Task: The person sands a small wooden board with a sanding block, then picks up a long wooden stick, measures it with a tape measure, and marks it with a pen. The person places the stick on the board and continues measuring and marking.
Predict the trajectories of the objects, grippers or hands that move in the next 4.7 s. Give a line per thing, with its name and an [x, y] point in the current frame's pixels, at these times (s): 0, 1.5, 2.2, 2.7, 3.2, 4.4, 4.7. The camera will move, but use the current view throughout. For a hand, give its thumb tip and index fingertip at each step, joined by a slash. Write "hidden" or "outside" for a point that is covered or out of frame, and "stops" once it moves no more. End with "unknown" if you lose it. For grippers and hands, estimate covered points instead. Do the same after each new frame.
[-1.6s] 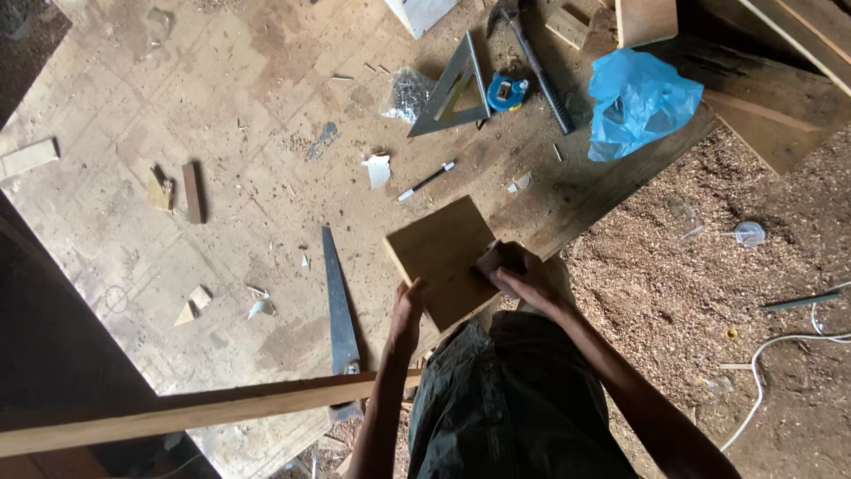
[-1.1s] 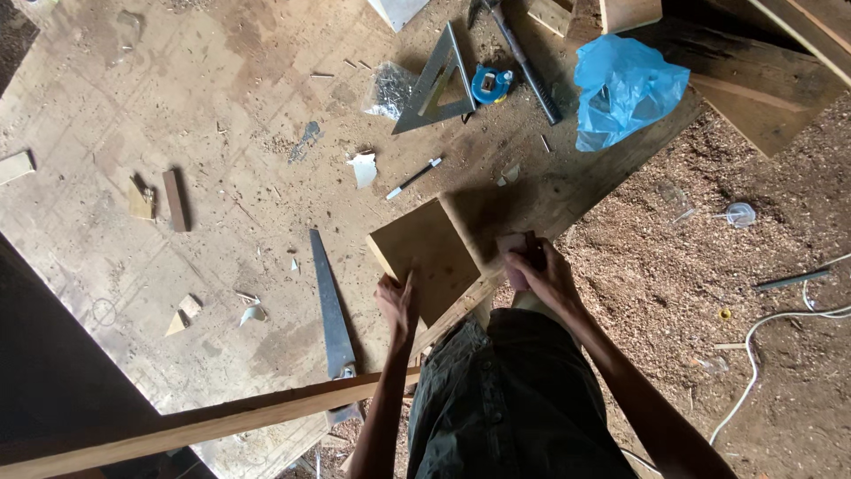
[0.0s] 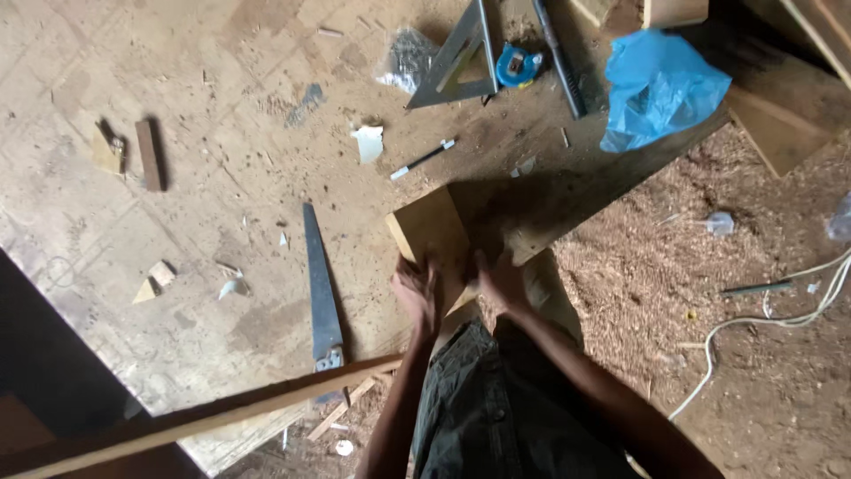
small square wooden board: [431, 241] [435, 243] [439, 236] [454, 236] [463, 222] [463, 220] [472, 230]
maroon sanding block: [476, 273] [486, 274] [478, 279] [465, 199] [472, 187] [463, 157] [510, 162]
left hand: [435, 246]/[425, 247] [437, 252]/[419, 254] [431, 241]/[405, 240] [428, 241]/[423, 235] [439, 233]/[451, 238] [476, 236]/[441, 231] [472, 270]/[458, 252]
right hand: [484, 260]/[503, 266] [476, 255]/[497, 249] [464, 273]/[485, 253] [455, 183]/[476, 181] [463, 181]/[474, 189] [454, 144]/[467, 152] [501, 152]/[506, 149]

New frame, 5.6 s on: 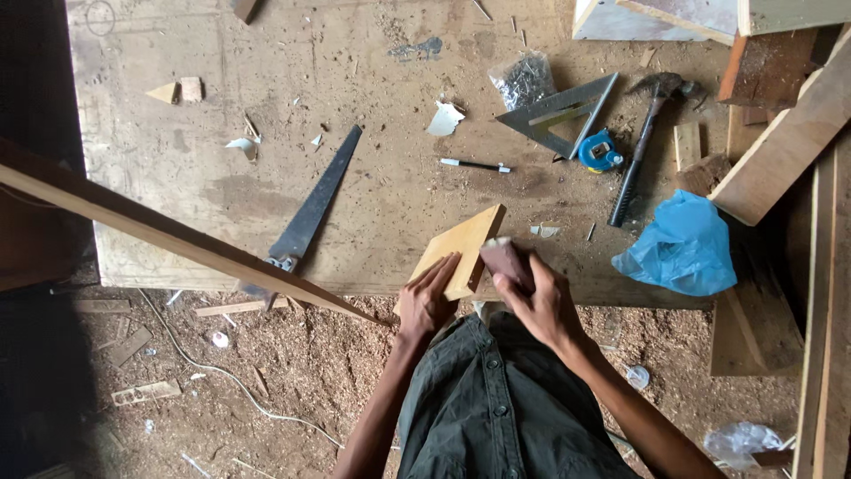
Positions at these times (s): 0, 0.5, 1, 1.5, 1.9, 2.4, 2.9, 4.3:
small square wooden board: [455, 257] [459, 252] [460, 246] [462, 246] [457, 250] [446, 265] [450, 271] [481, 263]
maroon sanding block: [505, 263] [503, 266] [483, 256] [485, 268] [547, 209] [524, 243] [512, 263] [576, 270]
left hand: [451, 279]/[458, 253] [448, 278]/[452, 249] [446, 282]/[451, 250] [444, 290]/[452, 255] [429, 286]/[438, 249] [394, 258]/[401, 252] [412, 273]/[421, 277] [458, 279]/[455, 281]
right hand: [499, 280]/[510, 266] [501, 281]/[512, 248] [484, 270]/[488, 238] [483, 282]/[487, 251] [539, 216]/[554, 203] [500, 276]/[513, 226] [494, 293]/[517, 243] [564, 278]/[579, 259]

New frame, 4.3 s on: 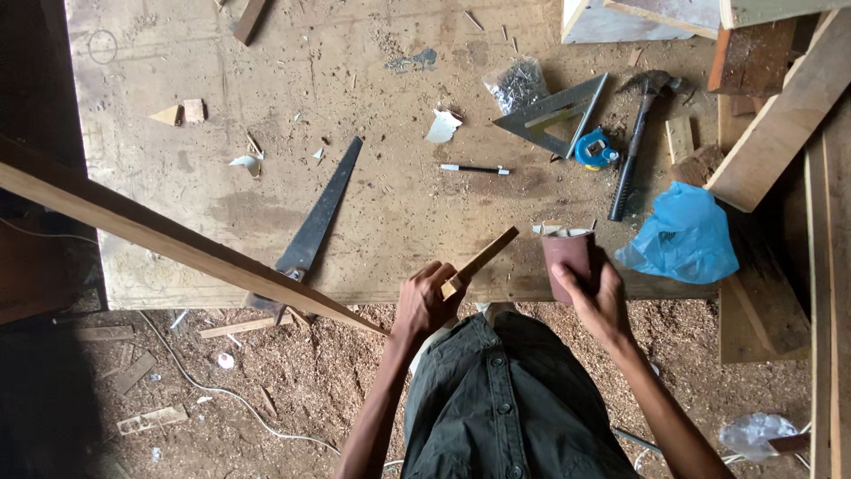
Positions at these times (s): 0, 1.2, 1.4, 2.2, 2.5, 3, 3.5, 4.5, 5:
small square wooden board: [476, 263] [454, 292] [454, 293] [463, 305] [459, 301] [458, 270] [465, 262] [470, 262] [442, 290]
maroon sanding block: [569, 262] [528, 293] [526, 289] [532, 271] [577, 231] [481, 255] [487, 253] [495, 244] [538, 270]
left hand: [454, 280]/[451, 283] [492, 331]/[479, 285] [435, 294]/[396, 278] [429, 295]/[428, 293] [420, 289]/[421, 301] [455, 267]/[445, 266] [468, 278]/[453, 271] [475, 273]/[462, 267] [396, 281]/[405, 290]
right hand: [559, 270]/[571, 253] [514, 306]/[514, 297] [513, 304]/[514, 296] [514, 285]/[537, 247] [560, 224]/[582, 209] [477, 259]/[506, 241] [489, 251]/[509, 239] [491, 241]/[506, 234] [535, 263]/[543, 257]

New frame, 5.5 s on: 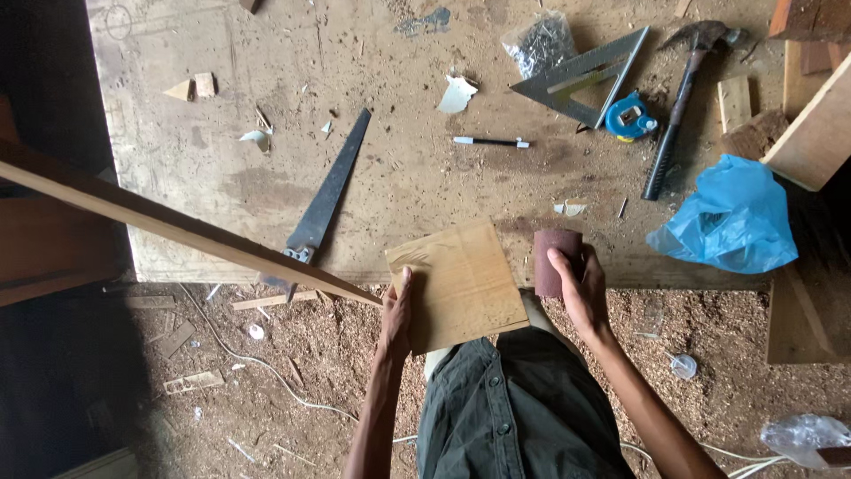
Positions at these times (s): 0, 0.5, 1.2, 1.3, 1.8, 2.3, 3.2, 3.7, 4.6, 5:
small square wooden board: [457, 286] [492, 303] [488, 298] [498, 294] [497, 294] [487, 263] [493, 248] [467, 262] [491, 284] [495, 283]
maroon sanding block: [557, 262] [460, 273] [486, 273] [475, 274] [505, 248] [531, 254] [539, 211] [565, 254] [601, 234] [600, 225]
left hand: [406, 273]/[421, 277] [433, 272]/[451, 277] [435, 269]/[447, 286] [439, 268]/[454, 285] [451, 275]/[457, 268] [475, 291]/[468, 272] [469, 281]/[468, 258] [480, 313]/[494, 292] [419, 276]/[434, 276] [420, 275]/[433, 287]
right hand: [554, 256]/[560, 249] [470, 287]/[470, 263] [493, 285]/[496, 267] [490, 291]/[489, 271] [512, 262]/[519, 240] [531, 269]/[539, 248] [531, 221]/[546, 205] [533, 282]/[534, 265] [566, 295]/[573, 266] [573, 281]/[581, 256]

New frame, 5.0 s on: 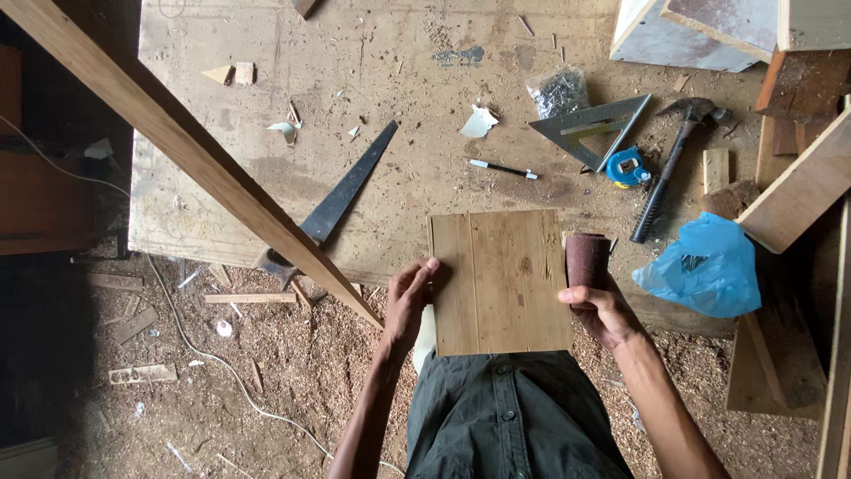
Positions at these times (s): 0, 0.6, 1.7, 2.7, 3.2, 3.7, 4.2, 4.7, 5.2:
small square wooden board: [500, 282] [501, 285] [500, 285] [475, 263] [457, 239] [519, 232] stops
maroon sanding block: [586, 265] [588, 270] [589, 276] [594, 235] stops
short wide wooden plank: [800, 184] [800, 184] [800, 184] [800, 184] [800, 184] [800, 184] [800, 184] [797, 159] [823, 180]
left hand: [431, 264]/[440, 279] [430, 268]/[445, 272] [434, 274]/[442, 263] [427, 246]/[429, 242] [428, 227]/[416, 217] [526, 264]/[526, 259] [689, 236]/[678, 233] [706, 225]/[688, 224] [813, 229]/[776, 206]
right hand: [568, 294]/[576, 275] [570, 297]/[578, 281] [565, 309]/[572, 279] [503, 280]/[522, 261] [489, 261]/[511, 242] [574, 275]/[574, 266] [794, 228]/[823, 231] [754, 209]/[740, 211] [768, 268]/[754, 245]

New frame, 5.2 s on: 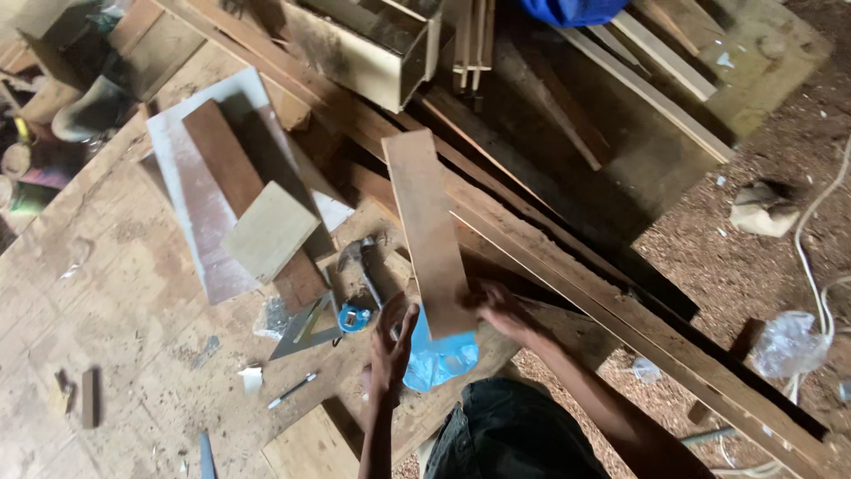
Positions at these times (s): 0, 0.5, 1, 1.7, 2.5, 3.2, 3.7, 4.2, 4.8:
short wide wooden plank: [429, 234] [454, 216] [459, 181] stops
long thin pale wooden stick: [644, 90] [644, 90] [644, 90] [633, 49] [613, 81] [524, 130] [380, 309] [321, 393] outside
left hand: [411, 308]/[400, 296] [402, 334]/[402, 321] [484, 293]/[485, 285] [540, 236]/[534, 237] [572, 239]/[567, 241] [559, 269]/[561, 247] [502, 378]/[512, 359] [486, 475]/[494, 446] outside/[382, 454]
right hand: [461, 314]/[472, 277] [480, 278]/[494, 258] [539, 277]/[542, 264] [655, 157]/[691, 131] [639, 209]/[644, 211] [600, 327]/[616, 325] [554, 412]/[569, 402] [537, 462]/[538, 444] outside/[478, 473]

